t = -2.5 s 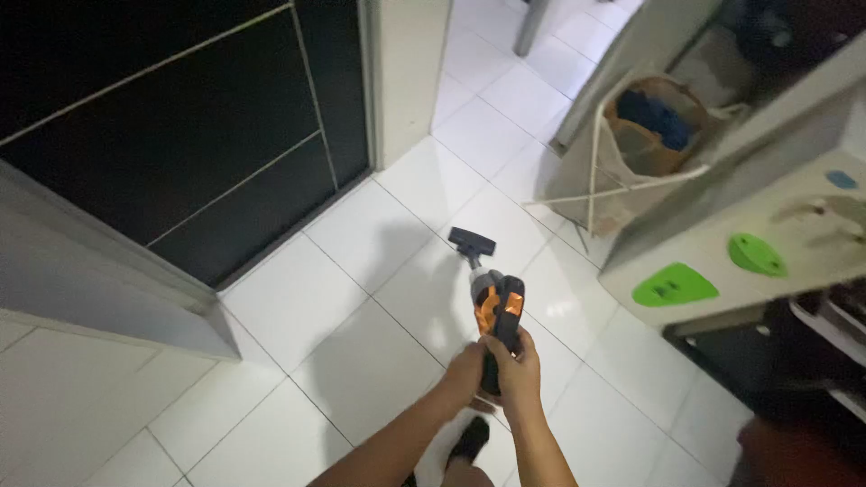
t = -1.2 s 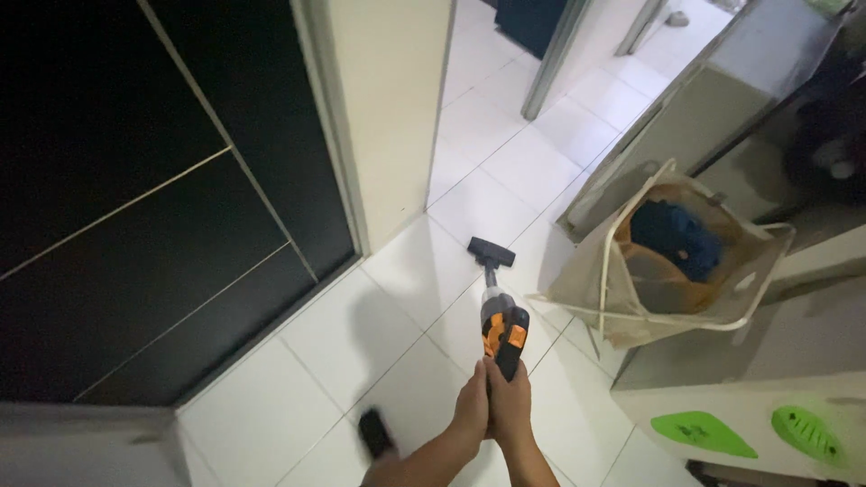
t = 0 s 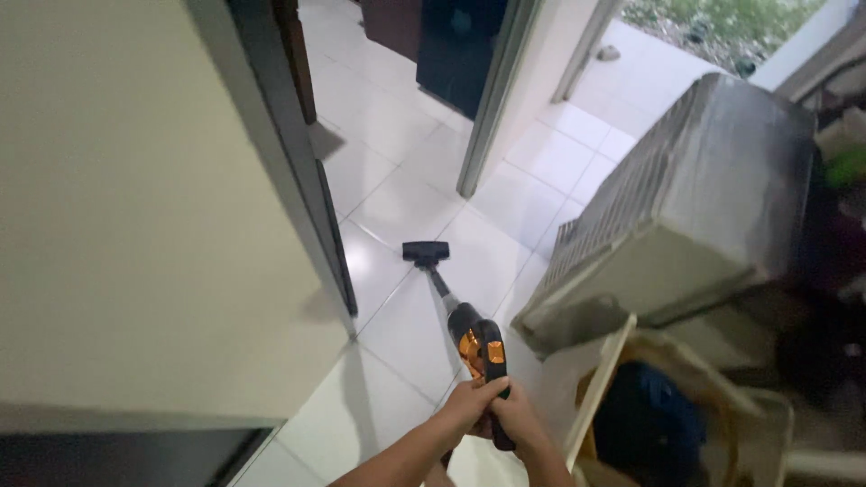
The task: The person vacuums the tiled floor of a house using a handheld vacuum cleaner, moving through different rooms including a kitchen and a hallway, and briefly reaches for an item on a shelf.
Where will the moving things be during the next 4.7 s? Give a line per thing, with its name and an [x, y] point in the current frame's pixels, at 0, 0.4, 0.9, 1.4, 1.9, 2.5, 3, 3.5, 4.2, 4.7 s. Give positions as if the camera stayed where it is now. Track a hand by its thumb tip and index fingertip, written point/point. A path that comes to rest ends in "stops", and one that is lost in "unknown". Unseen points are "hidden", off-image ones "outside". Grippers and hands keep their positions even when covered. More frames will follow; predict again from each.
black and orange stick vacuum cleaner: [468, 329] [474, 255] [465, 179] [444, 114] [418, 52] outside outside outside outside outside
left hand: [504, 378]/[503, 395] [511, 288]/[513, 304] [499, 201]/[500, 225] [475, 128]/[479, 149] [449, 59]/[451, 80] [409, 4]/[413, 21] outside outside outside outside
right hand: [486, 400]/[481, 391] [498, 313]/[497, 303] [489, 224]/[486, 219] [467, 149]/[465, 149] [444, 82]/[443, 86] [406, 23]/[405, 25] outside outside outside outside

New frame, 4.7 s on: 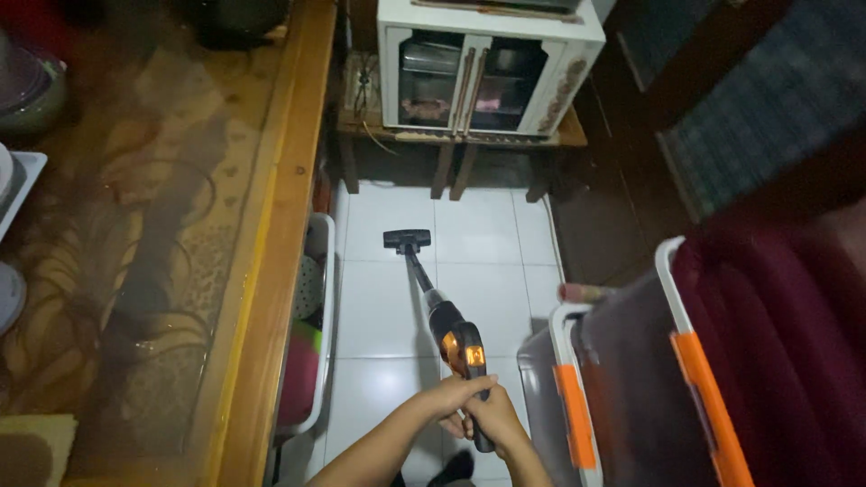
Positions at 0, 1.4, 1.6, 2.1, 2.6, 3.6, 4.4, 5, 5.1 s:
black and orange stick vacuum cleaner: [449, 326] [476, 166] [518, 159] [515, 103] [488, 83] [458, 126] [457, 218] [430, 257] [430, 266]
left hand: [494, 376]/[480, 406] [481, 202]/[459, 180] [517, 176]/[509, 142] [524, 110]/[514, 106] [490, 86]/[485, 85] [463, 119]/[454, 125] [446, 221]/[434, 226] [421, 263]/[410, 285] [423, 274]/[411, 298]
right hand: [461, 398]/[464, 402] [515, 204]/[509, 200] [564, 180]/[557, 180] [558, 101]/[548, 102] [526, 81]/[515, 76] [478, 93]/[452, 98] [485, 175]/[470, 179] [452, 215]/[444, 222] [451, 222]/[446, 234]

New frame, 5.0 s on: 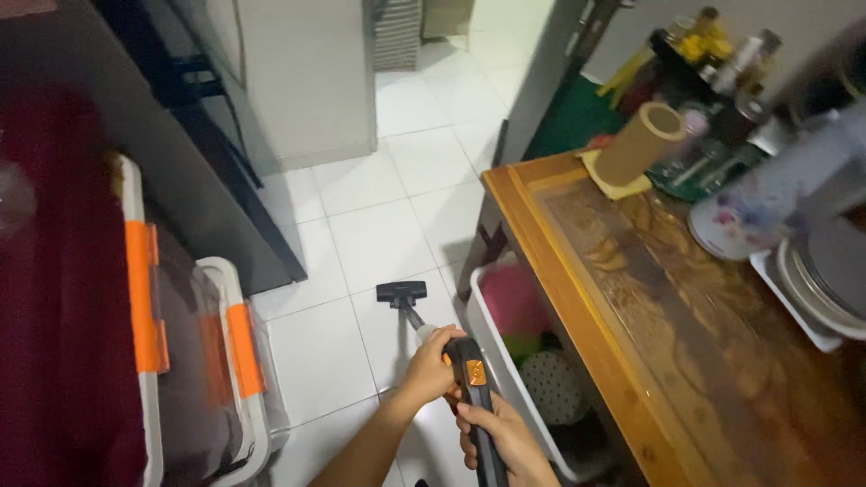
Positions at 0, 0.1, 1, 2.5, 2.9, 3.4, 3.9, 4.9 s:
black and orange stick vacuum cleaner: [457, 360] [454, 350] [382, 157] outside outside outside outside outside
left hand: [462, 364]/[462, 335] [454, 351]/[455, 324] [373, 180]/[377, 165] outside outside outside outside outside
right hand: [460, 404]/[461, 404] [457, 393]/[454, 388] [368, 157]/[370, 164] outside outside outside outside outside

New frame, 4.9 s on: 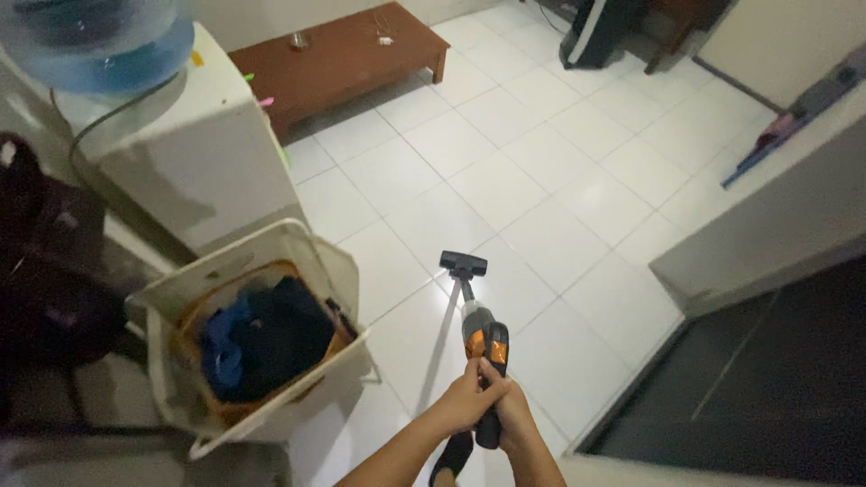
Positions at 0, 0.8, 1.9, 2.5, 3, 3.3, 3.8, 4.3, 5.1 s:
black and orange stick vacuum cleaner: [482, 334] [523, 183] [564, 59] [582, 24] outside outside outside outside outside
left hand: [508, 383]/[487, 364] [550, 210]/[533, 219] [584, 70]/[567, 90] [605, 36]/[593, 57] outside/[606, 8] outside outside outside outside
right hand: [486, 359]/[475, 375] [533, 193]/[523, 209] [571, 65]/[564, 80] [592, 25]/[588, 38] outside/[593, 8] outside outside outside outside

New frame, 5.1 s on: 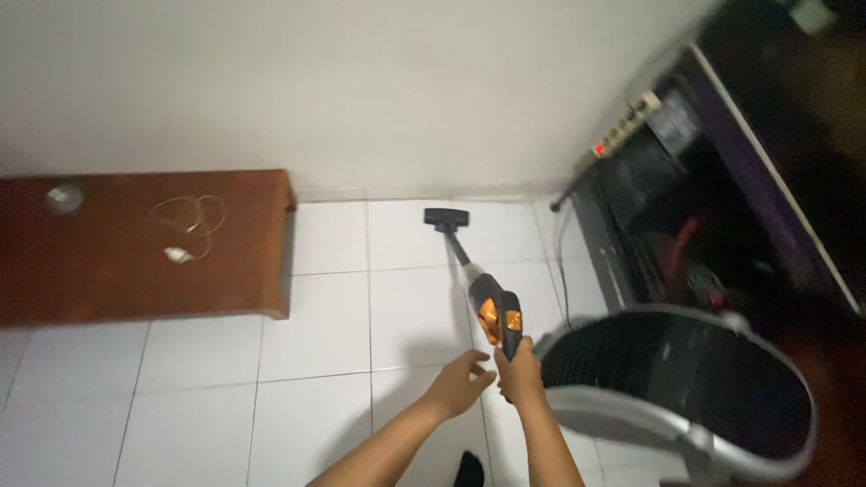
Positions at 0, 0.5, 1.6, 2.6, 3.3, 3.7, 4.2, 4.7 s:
black and orange stick vacuum cleaner: [489, 299] [521, 316] [427, 418] [203, 417] [56, 428] outside outside outside
left hand: [493, 374]/[484, 357] [535, 359]/[491, 317] [440, 395]/[416, 367] [226, 386]/[220, 378] [74, 392]/[74, 390] outside outside outside
right hand: [497, 348]/[512, 350] [551, 362]/[560, 360] [489, 460]/[480, 436] [239, 452]/[254, 440] [88, 453]/[111, 431] outside outside outside

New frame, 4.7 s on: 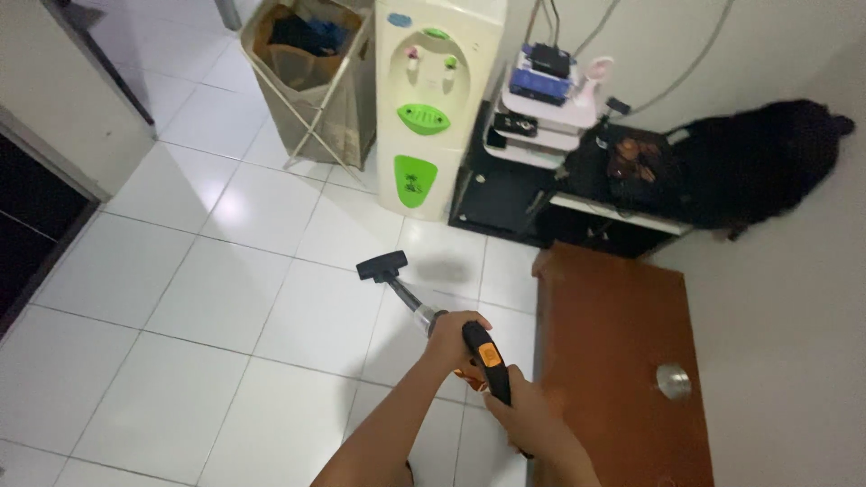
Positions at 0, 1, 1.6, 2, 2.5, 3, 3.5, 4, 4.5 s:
black and orange stick vacuum cleaner: [472, 340] [323, 256] [246, 175] [199, 134] [123, 71] [69, 10] outside outside outside
left hand: [479, 351]/[482, 333] [335, 258]/[338, 240] [269, 174]/[239, 181] [224, 145]/[197, 155] [147, 105]/[129, 100] [103, 68]/[110, 80] [107, 25]/[120, 36] outside outside
right hand: [487, 397]/[500, 397] [340, 287]/[356, 284] [256, 192]/[268, 195] [204, 140]/[206, 150] [114, 76]/[122, 84] [72, 30]/[80, 38] outside outside outside

